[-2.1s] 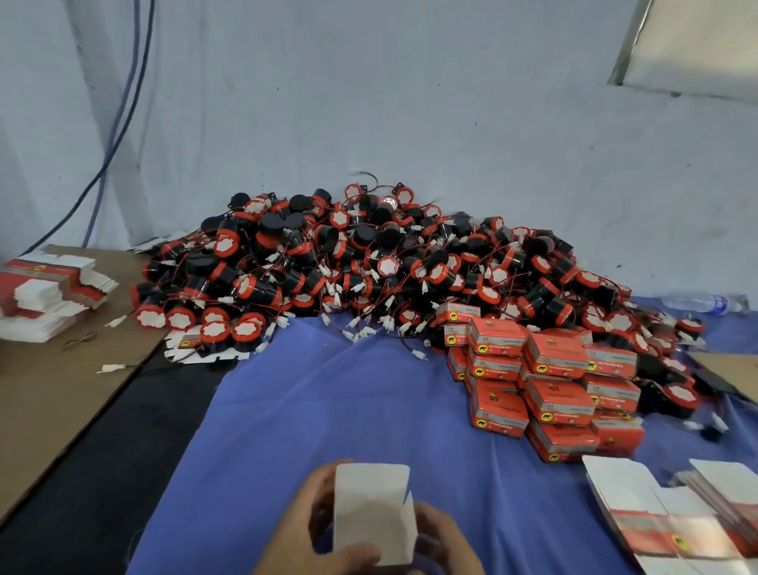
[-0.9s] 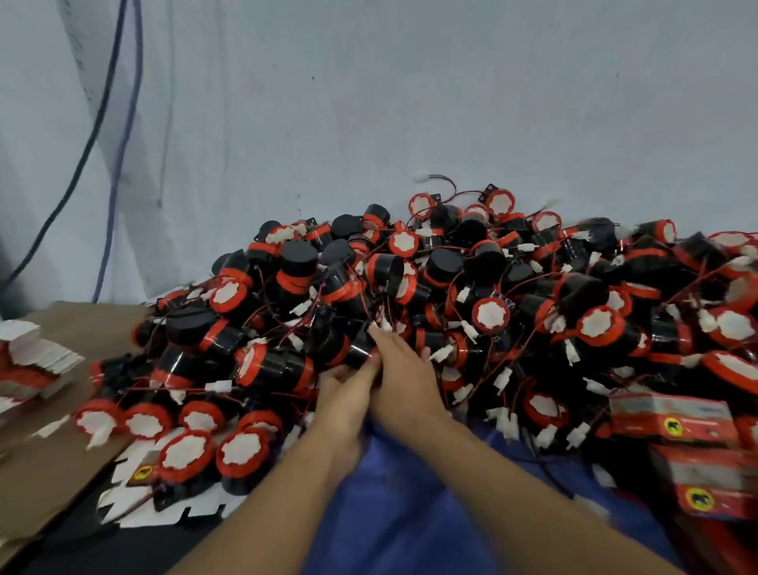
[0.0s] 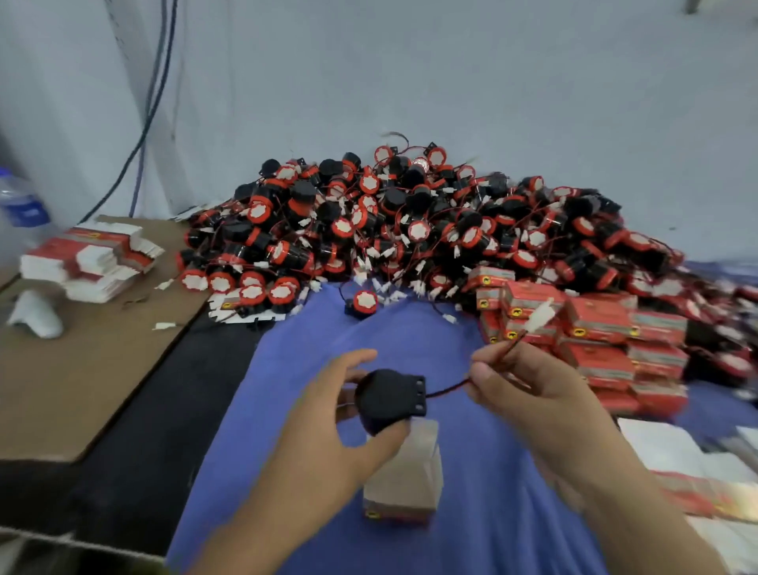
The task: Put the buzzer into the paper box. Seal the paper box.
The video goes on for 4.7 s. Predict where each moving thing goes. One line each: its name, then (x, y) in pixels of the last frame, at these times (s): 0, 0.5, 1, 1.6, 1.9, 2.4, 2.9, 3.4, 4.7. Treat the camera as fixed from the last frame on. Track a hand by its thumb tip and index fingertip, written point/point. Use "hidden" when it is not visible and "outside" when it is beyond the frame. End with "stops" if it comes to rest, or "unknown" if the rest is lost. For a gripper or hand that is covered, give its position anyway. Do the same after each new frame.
red paper box: (403, 480) (403, 480) (403, 480) (399, 483) (386, 473) (383, 477) (389, 488) (389, 476) (390, 492)
black and red buzzer: (386, 401) (370, 465) (400, 476) (390, 475) hidden hidden hidden hidden hidden
left hand: (410, 423)/(379, 353) (416, 497)/(367, 424) (416, 478)/(406, 438) (370, 528)/(393, 501) (389, 509)/(409, 478) (388, 509)/(396, 482) (385, 507)/(389, 492) (382, 510)/(367, 474) (377, 512)/(377, 469)
right hand: (471, 373)/(472, 368) (471, 411)/(482, 408) (425, 420)/(427, 436) (410, 450)/(414, 451) (389, 462)/(379, 474) (359, 468)/(378, 499) (376, 470)/(366, 478) (373, 486)/(377, 504) (406, 507)/(408, 463)

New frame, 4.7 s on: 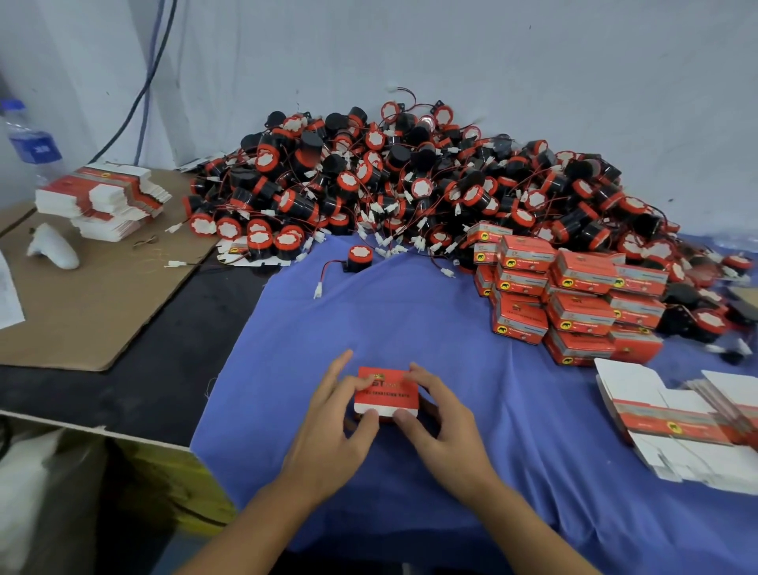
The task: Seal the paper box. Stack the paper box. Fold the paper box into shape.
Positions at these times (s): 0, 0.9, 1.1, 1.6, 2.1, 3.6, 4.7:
red paper box: (386, 395) (387, 399) (384, 399) (397, 397) (527, 285) (527, 292) (527, 292)
red paper box: (667, 422) (667, 422) (667, 422) (667, 422) (667, 422) (630, 373) (405, 394)
left hand: (374, 412)/(375, 380) (373, 407)/(373, 386) (336, 477)/(362, 408) (380, 405)/(379, 376) (508, 296)/(518, 280) (604, 384)/(589, 349) (394, 438)/(377, 349)
right hand: (399, 411)/(403, 375) (406, 411)/(394, 378) (411, 419)/(393, 382) (428, 446)/(413, 374) (530, 306)/(541, 276) (609, 374)/(634, 360) (438, 343)/(398, 355)

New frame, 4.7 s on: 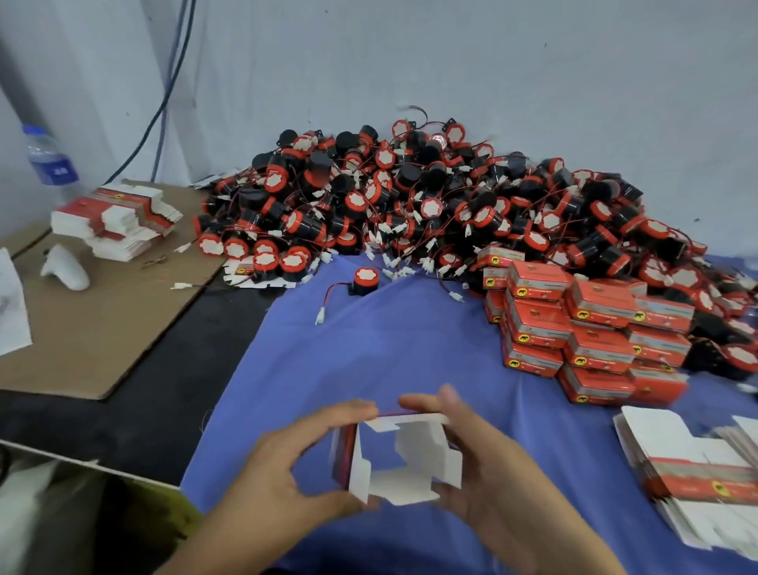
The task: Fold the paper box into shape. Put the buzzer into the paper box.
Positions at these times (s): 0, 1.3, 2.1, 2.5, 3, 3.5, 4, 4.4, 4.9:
black and red buzzer: (365, 280) (365, 280) (365, 280) (365, 280) (365, 280) (365, 280) (365, 280) (364, 279) (359, 247)
red paper box: (397, 456) (395, 462) (388, 465) (407, 461) (407, 405) (404, 451) (403, 445) (402, 441) (401, 436)
left hand: (383, 507)/(371, 400) (384, 497)/(384, 437) (379, 498)/(373, 497) (381, 493)/(367, 452) (391, 466)/(366, 381) (389, 484)/(370, 418) (340, 288)/(351, 271) (360, 276)/(374, 256) (378, 233)/(364, 233)
right hand: (435, 400)/(394, 407) (430, 458)/(442, 441) (387, 502)/(409, 459) (397, 513)/(419, 429) (386, 478)/(423, 389) (403, 518)/(420, 458) (389, 307)/(385, 294) (371, 275)/(372, 263) (508, 236)/(450, 249)

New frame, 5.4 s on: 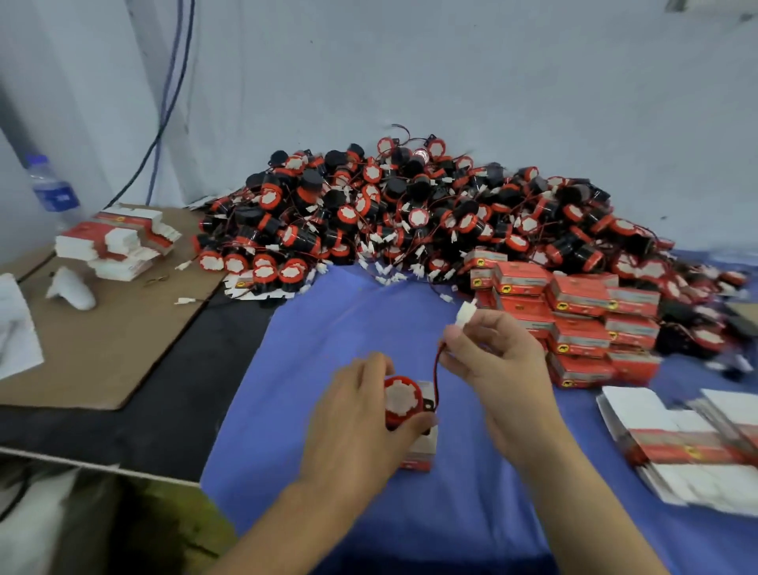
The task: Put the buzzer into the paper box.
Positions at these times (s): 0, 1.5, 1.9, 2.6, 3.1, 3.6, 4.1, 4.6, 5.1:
black and red buzzer: (402, 401) (398, 429) (397, 429) (401, 426) (406, 424) (413, 421) stops
red paper box: (417, 445) (415, 433) (415, 431) (412, 429) (408, 428) (411, 424) stops
left hand: (436, 418)/(395, 383) (380, 486)/(413, 424) (378, 487)/(413, 432) (378, 408)/(393, 365) (386, 413)/(379, 340) (417, 404)/(403, 401) (405, 382)/(407, 371) (389, 393)/(404, 383) (396, 388)/(393, 393)
right hand: (449, 329)/(458, 327) (401, 410)/(400, 415) (398, 419)/(390, 409) (419, 441)/(397, 425) (426, 438)/(396, 382) (430, 431)/(408, 408) (426, 430)/(413, 403) (425, 432)/(405, 417) (425, 427)/(405, 421)

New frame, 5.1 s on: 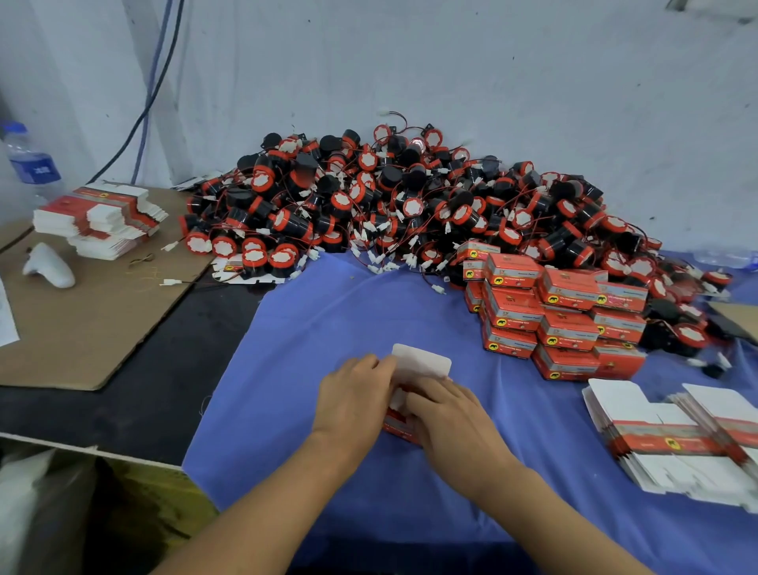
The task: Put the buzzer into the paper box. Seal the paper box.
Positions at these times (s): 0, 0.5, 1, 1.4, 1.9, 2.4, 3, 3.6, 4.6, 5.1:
red paper box: (404, 409) (404, 412) (407, 412) (408, 406) (412, 412) (411, 412) (403, 412) (400, 407) (520, 357) (522, 358)
left hand: (386, 375)/(384, 379) (377, 385)/(387, 401) (375, 399)/(381, 390) (394, 397)/(390, 391) (402, 414)/(383, 384) (404, 436)/(398, 393) (392, 419)/(397, 409) (401, 431)/(397, 432) (500, 395)/(514, 358) (516, 372)/(525, 345)
right hand: (415, 413)/(394, 407) (414, 418)/(400, 400) (423, 424)/(411, 415) (423, 417)/(414, 397) (428, 418)/(450, 368) (427, 432)/(428, 393) (426, 422)/(415, 396) (422, 441)/(422, 435) (514, 404)/(546, 358) (517, 391)/(538, 354)

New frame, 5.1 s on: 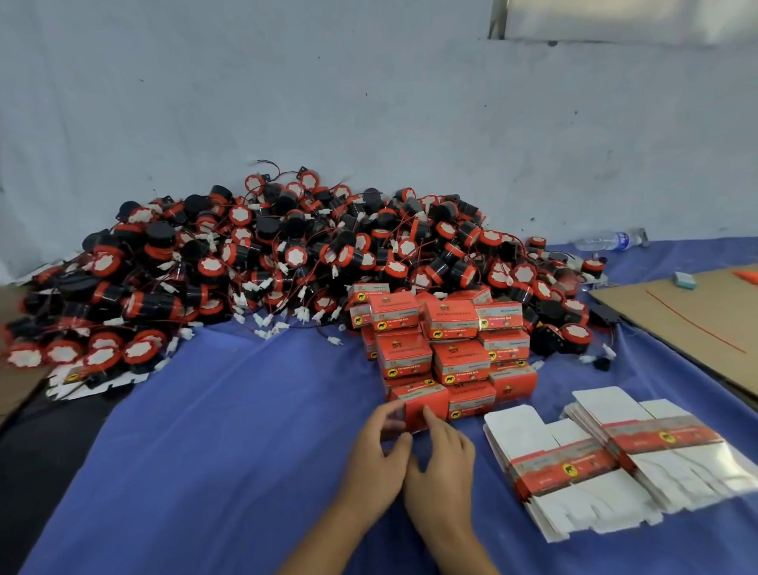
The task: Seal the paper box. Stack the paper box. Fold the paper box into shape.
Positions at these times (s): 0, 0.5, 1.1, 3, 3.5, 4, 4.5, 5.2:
red paper box: (565, 466) (565, 466) (552, 466) hidden (156, 559) outside outside outside
left hand: (406, 433)/(409, 400) (406, 411)/(419, 399) (543, 489)/(532, 482) unknown
right hand: (413, 453)/(428, 403) (402, 444)/(399, 392) (555, 480)/(539, 437) unknown

